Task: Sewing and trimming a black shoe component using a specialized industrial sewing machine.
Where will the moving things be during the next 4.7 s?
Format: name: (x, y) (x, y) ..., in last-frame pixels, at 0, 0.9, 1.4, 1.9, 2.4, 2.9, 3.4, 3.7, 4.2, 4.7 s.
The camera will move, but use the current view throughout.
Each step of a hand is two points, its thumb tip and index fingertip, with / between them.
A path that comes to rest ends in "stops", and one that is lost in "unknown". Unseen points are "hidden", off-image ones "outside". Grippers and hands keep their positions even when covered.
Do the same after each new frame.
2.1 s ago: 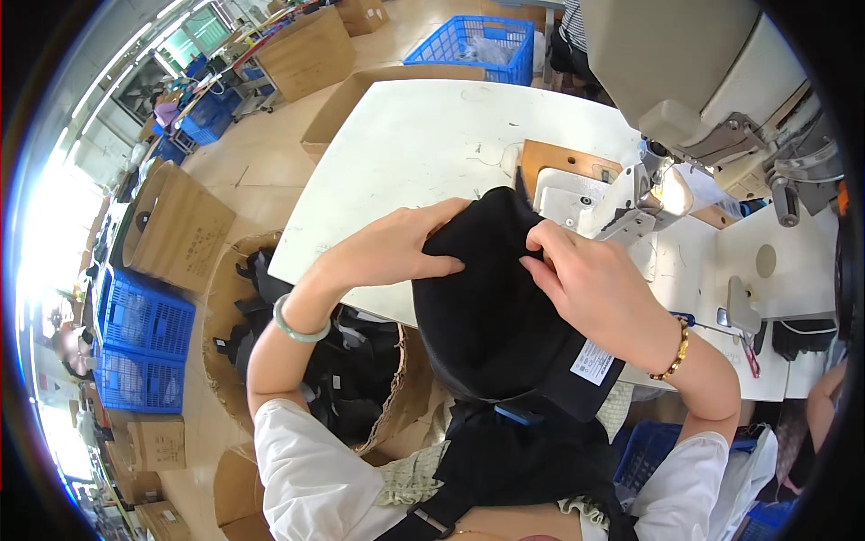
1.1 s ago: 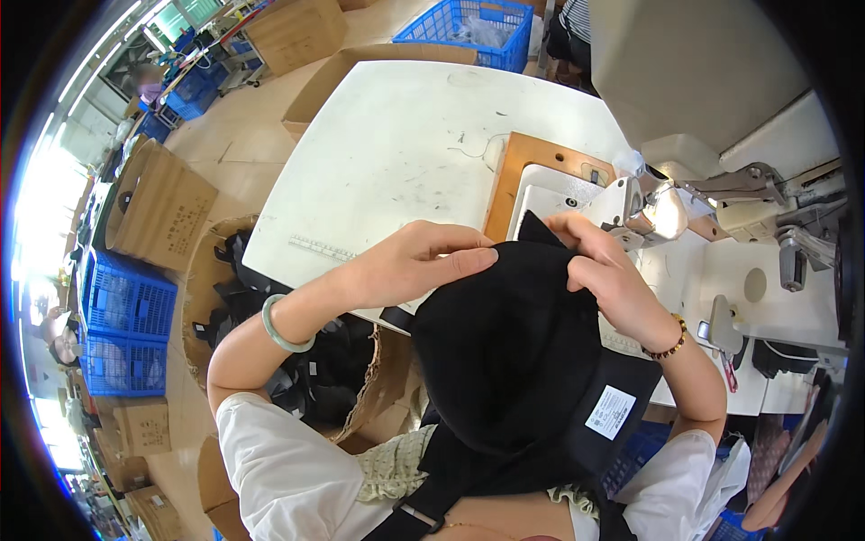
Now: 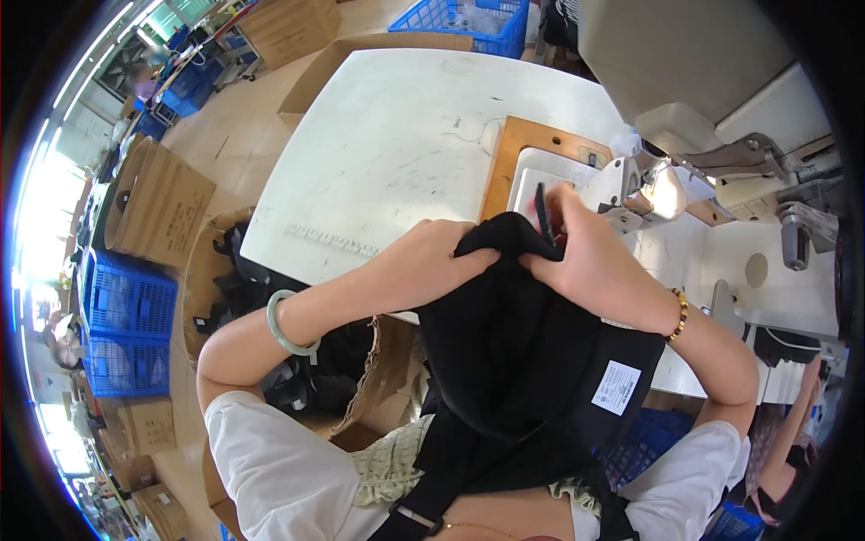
black fabric cap: (514, 335) (522, 341) (518, 344) (513, 352) (515, 354) (528, 344) (528, 347) (527, 338) (490, 316) (466, 135)
left hand: (495, 256)/(480, 253) (501, 266)/(480, 254) (481, 283)/(473, 269) (474, 293)/(478, 261) (474, 299)/(475, 261) (485, 345)/(497, 296) (478, 348)/(509, 295) (489, 312)/(494, 274) (473, 233)/(464, 207) (456, 222)/(458, 206)
right hand: (532, 262)/(538, 225) (512, 249)/(519, 229) (513, 253)/(523, 225) (515, 269)/(527, 237) (521, 289)/(540, 271) (535, 263)/(540, 243) (534, 258)/(538, 249) (533, 244)/(535, 240) (520, 226)/(532, 212) (510, 170)/(489, 123)

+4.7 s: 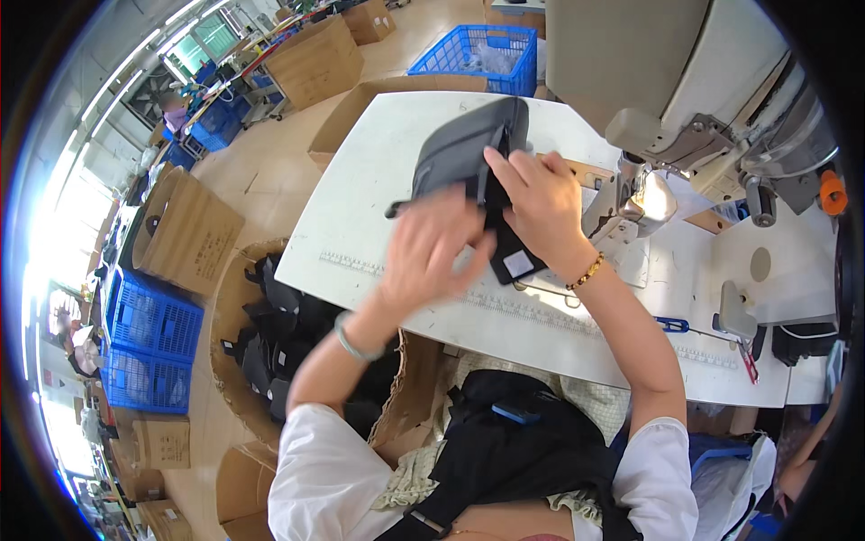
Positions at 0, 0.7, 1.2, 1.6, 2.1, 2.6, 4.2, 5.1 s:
black fabric cap: (473, 165) (449, 166) (516, 153) (524, 150) (554, 164) (547, 164) (558, 185) (558, 192)
left hand: (468, 241)/(468, 224) (480, 176)/(502, 172) (571, 133)/(583, 131) (574, 132)/(594, 138) (585, 149)/(599, 164) (583, 153)/(597, 166) (577, 186)/(585, 172) (581, 193)/(579, 187)
right hand: (514, 194)/(490, 153) (557, 292)/(549, 269) (666, 171)/(624, 175) (643, 163)/(632, 157) (655, 176)/(646, 168) (654, 179)/(646, 187) (656, 207)/(663, 218) (651, 233)/(659, 250)

